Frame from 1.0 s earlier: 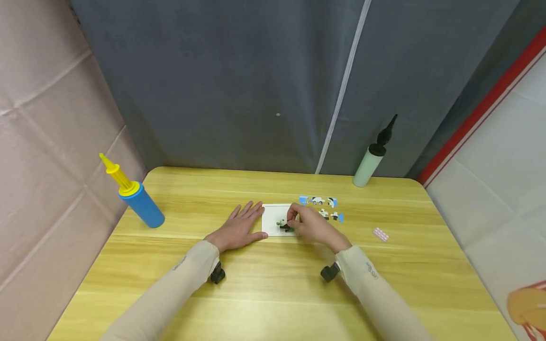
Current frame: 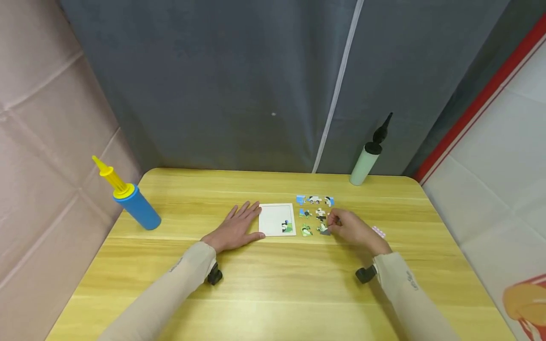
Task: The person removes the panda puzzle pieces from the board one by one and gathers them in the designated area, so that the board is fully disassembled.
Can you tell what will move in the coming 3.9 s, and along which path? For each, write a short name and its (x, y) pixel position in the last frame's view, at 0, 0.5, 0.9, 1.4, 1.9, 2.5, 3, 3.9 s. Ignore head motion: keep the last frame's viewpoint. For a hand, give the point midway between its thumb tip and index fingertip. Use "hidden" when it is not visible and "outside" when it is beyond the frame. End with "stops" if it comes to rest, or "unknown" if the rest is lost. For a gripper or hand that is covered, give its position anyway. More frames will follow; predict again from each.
green panda corner puzzle piece: (287, 226) (287, 226) (287, 226) (286, 226) (286, 226) (324, 219) (345, 231) (344, 232)
right hand: (330, 228) (327, 224) (304, 224) (287, 231) (288, 226) (329, 217) (350, 227) (345, 231)

